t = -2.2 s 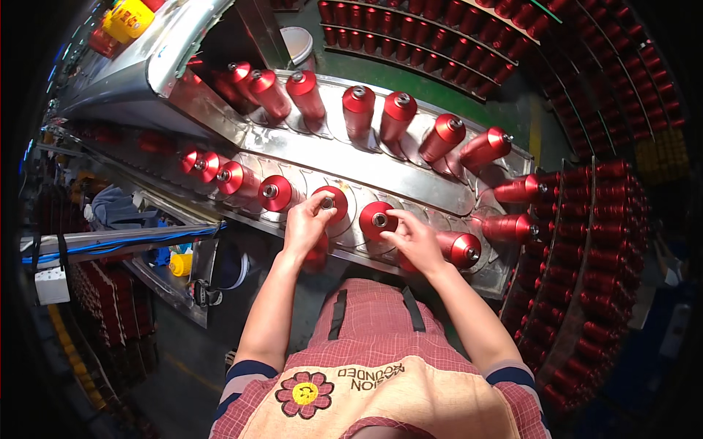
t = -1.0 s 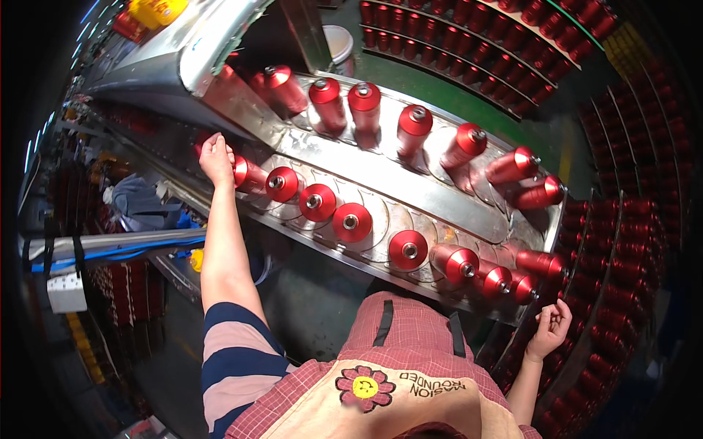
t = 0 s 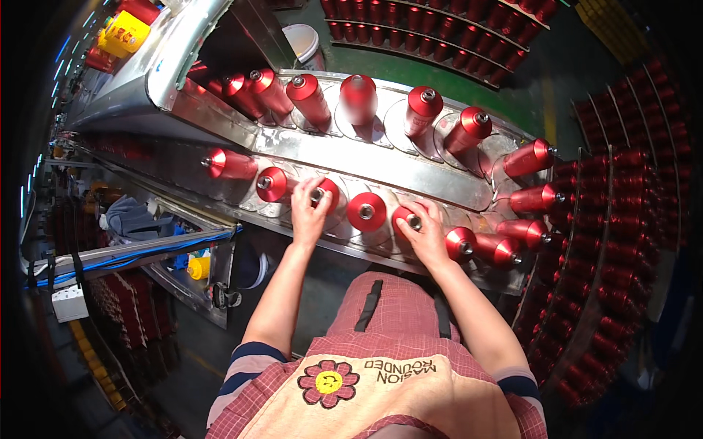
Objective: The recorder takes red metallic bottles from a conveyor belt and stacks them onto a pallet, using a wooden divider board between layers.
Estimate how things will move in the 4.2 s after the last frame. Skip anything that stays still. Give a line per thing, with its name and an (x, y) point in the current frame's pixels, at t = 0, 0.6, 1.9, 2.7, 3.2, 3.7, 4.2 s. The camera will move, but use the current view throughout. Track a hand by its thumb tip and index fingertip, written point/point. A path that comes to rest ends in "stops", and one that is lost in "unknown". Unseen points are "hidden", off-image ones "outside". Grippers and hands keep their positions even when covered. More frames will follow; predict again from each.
red metallic bottle: (321, 195) (301, 175) hidden hidden hidden hidden hidden
red metallic bottle: hidden hidden (644, 244) (630, 239) (621, 262) (535, 364) (400, 353)
red metallic bottle: hidden hidden (638, 263) (642, 230) (632, 252) (554, 338) (414, 311)
red metallic bottle: hidden hidden (632, 306) (633, 278) (628, 294) (561, 352) (509, 329)
red metallic bottle: hidden hidden (636, 335) (627, 304) (619, 318) (557, 371) hidden
left hand: (331, 196)/(322, 179) (267, 159)/(257, 153) (640, 244)/(640, 238) (642, 233)/(643, 220) (627, 258)/(629, 248) (549, 347)/(554, 333) (408, 321)/(406, 306)
right hand: (401, 223)/(406, 206) (510, 295)/(523, 278) (619, 322)/(624, 320) (629, 287)/(634, 282) (622, 305)/(628, 300) (561, 361)/(567, 352) (512, 337)/(517, 324)

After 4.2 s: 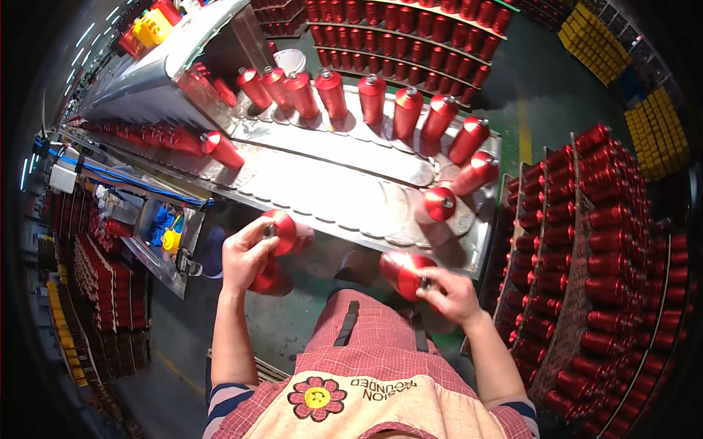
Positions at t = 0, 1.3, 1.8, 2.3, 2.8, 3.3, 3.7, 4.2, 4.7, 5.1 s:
red metallic bottle: (269, 279) (338, 157) hidden hidden hidden hidden hidden hidden hidden hidden
red metallic bottle: (286, 233) (308, 141) hidden hidden hidden hidden hidden hidden hidden hidden
red metallic bottle: (406, 273) (380, 172) hidden hidden hidden hidden hidden hidden hidden hidden
red metallic bottle: hidden hidden (625, 332) (614, 319) (614, 324) (580, 335) (496, 349) (234, 260) (249, 175) (243, 174)
red metallic bottle: hidden hidden (605, 339) (605, 339) (610, 341) (605, 329) (483, 298) (246, 225) (273, 154) (252, 146)
red metallic bottle: hidden hidden (582, 379) (582, 379) (588, 376) (585, 379) (541, 350) (436, 231) (441, 190) (455, 159)
red metallic bottle: hidden hidden (583, 402) (577, 397) (578, 392) (567, 402) (533, 374) (451, 282) (464, 266) (483, 263)
left hand: (276, 240)/(276, 223) (340, 157)/(345, 153) (579, 312)/(578, 310) (622, 325)/(624, 322) (611, 345)/(614, 343) (598, 331)/(604, 324) (466, 320)/(476, 302) (235, 239)/(230, 224) (275, 162)/(276, 152) (255, 156)/(243, 143)
right hand: (421, 293)/(422, 273) (504, 259)/(516, 247) (550, 395)/(558, 396) (578, 404)/(581, 407) (581, 393)/(584, 393) (567, 393)/(573, 392) (531, 361)/(541, 353) (464, 261)/(473, 246) (484, 227)/(489, 219) (509, 226)/(520, 216)

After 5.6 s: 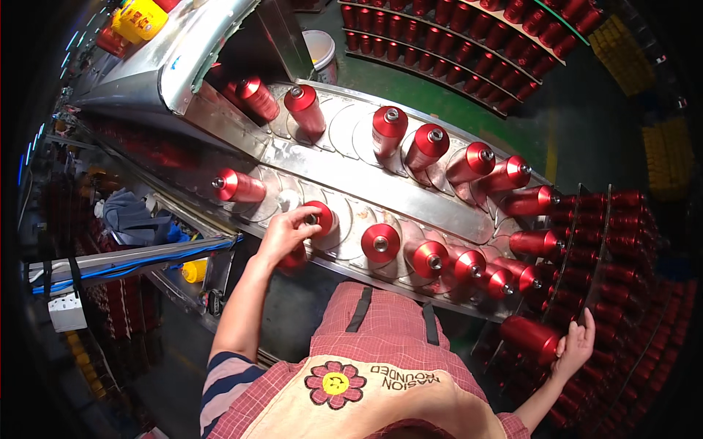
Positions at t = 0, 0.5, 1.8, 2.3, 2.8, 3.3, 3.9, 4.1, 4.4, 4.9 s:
red metallic bottle: (291, 258) (250, 96) hidden hidden hidden hidden hidden hidden hidden hidden
red metallic bottle: (532, 339) (546, 344) (379, 248) (403, 255) hidden hidden hidden hidden hidden hidden
red metallic bottle: hidden hidden hidden hidden hidden (638, 267) (631, 277) (627, 286) (623, 293) (585, 344)
red metallic bottle: hidden hidden hidden hidden hidden (613, 296) (613, 296) (613, 296) (614, 293) (578, 319)
red metallic bottle: hidden hidden hidden hidden hidden (606, 317) (606, 317) (606, 317) (607, 315) (573, 356)
red metallic bottle: hidden hidden hidden hidden hidden hidden (602, 335) (600, 340) (597, 338) (562, 383)
left hand: (311, 226)/(311, 211) (293, 60)/(291, 57) (315, 213)/(313, 197) (348, 231)/(345, 211) (499, 301)/(503, 292) (631, 272)/(632, 266) (640, 276)/(640, 274) (633, 292)/(637, 284) (626, 303)/(629, 300) (588, 337)/(594, 326)
right hand: (574, 325)/(587, 311) (598, 355)/(614, 340) (365, 213)/(364, 198) (405, 247)/(414, 233) (540, 378)/(548, 375) (594, 374)/(600, 372) (619, 330)/(622, 330) (619, 325)/(624, 323) (618, 323)/(620, 320) (578, 375)/(586, 369)

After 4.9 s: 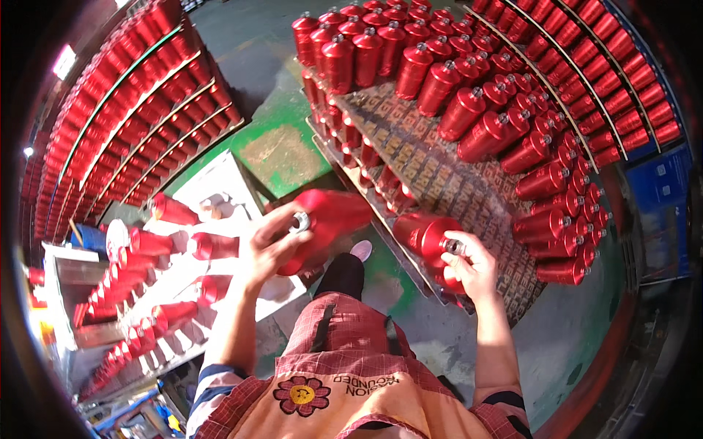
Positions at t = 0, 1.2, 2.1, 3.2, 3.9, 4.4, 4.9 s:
red metallic bottle: (291, 261) (157, 403) (165, 403) (155, 401) (133, 387) (128, 373) (131, 375)
red metallic bottle: (331, 215) (158, 379) (165, 381) (153, 381) (127, 368) (127, 351) (133, 354)
red metallic bottle: (426, 234) (182, 365) (138, 296) (136, 307) stops
red metallic bottle: (450, 279) hidden (162, 287) (140, 256) hidden hidden hidden
left hand: (307, 240)/(302, 216) (152, 388)/(148, 383) (162, 389)/(157, 385) (155, 387)/(149, 383) (127, 369)/(124, 365) (125, 355)/(122, 348) (133, 358)/(132, 351)
right hand: (443, 256)/(447, 235) (179, 383)/(166, 370) (133, 302)/(129, 294) (121, 227)/(118, 214) (134, 289)/(129, 269) (142, 315)/(134, 298) (158, 328)/(152, 313)

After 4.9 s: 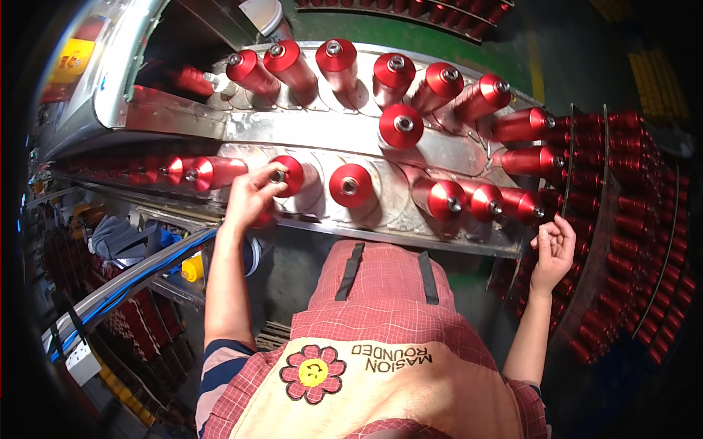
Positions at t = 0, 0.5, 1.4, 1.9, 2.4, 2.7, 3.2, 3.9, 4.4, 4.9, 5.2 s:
red metallic bottle: (261, 214) (321, 191) (354, 191) hidden hidden hidden hidden hidden hidden hidden hidden
red metallic bottle: (287, 177) (233, 175) hidden hidden hidden hidden hidden hidden hidden hidden hidden
red metallic bottle: hidden hidden hidden hidden (632, 274) (627, 269) (616, 281) (619, 285) (547, 320) (400, 347) (319, 320)
red metallic bottle: hidden hidden hidden hidden (624, 286) (624, 286) (625, 286) (624, 288) (565, 296) (421, 306) (321, 278)
red metallic bottle: hidden hidden hidden (602, 325) (602, 325) (603, 324) (603, 317) (600, 323) (558, 348) (524, 326) (486, 305)
red metallic bottle: hidden hidden hidden hidden (618, 307) (618, 307) (619, 307) (612, 315) (569, 327) (510, 306) (458, 282)
left hand: (283, 185)/(285, 171) (322, 203)/(326, 182) (341, 165)/(339, 150) (582, 270)/(583, 265) (640, 268)/(643, 265) (634, 274)/(637, 272) (627, 293)/(632, 285) (625, 292)/(628, 288) (566, 312)/(575, 302) (418, 332)/(416, 320) (319, 299)/(311, 286)
right hand: (543, 231)/(556, 217) (538, 232)/(550, 217) (547, 313)/(559, 308) (576, 349)/(582, 347) (607, 343)/(610, 347) (613, 323)/(615, 324) (622, 309)/(622, 311) (609, 324)/(612, 324) (571, 342)/(577, 335) (518, 322)/(521, 312) (477, 301)/(477, 288)

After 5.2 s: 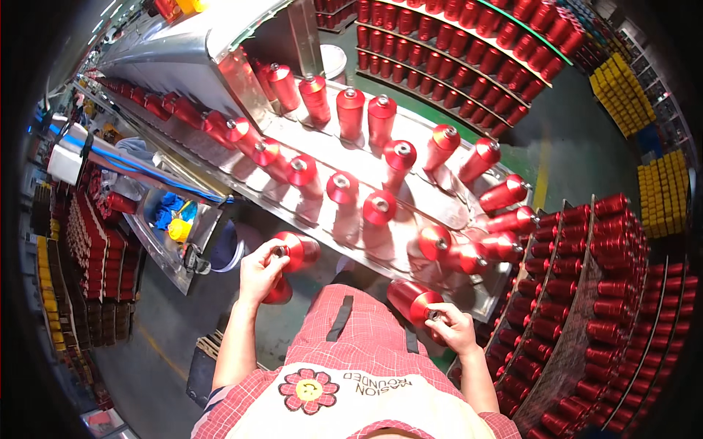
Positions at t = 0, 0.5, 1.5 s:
red metallic bottle: (276, 290) (255, 252) (261, 252)
red metallic bottle: (294, 251) (275, 219) (275, 219)
red metallic bottle: (438, 334) (450, 294) (468, 201)
red metallic bottle: (414, 302) (402, 277) (438, 169)
left hand: (286, 261)/(285, 246) (261, 219)/(262, 210) (263, 223)/(262, 212)
right hand: (429, 323)/(431, 308) (407, 297)/(411, 283) (452, 172)/(451, 161)

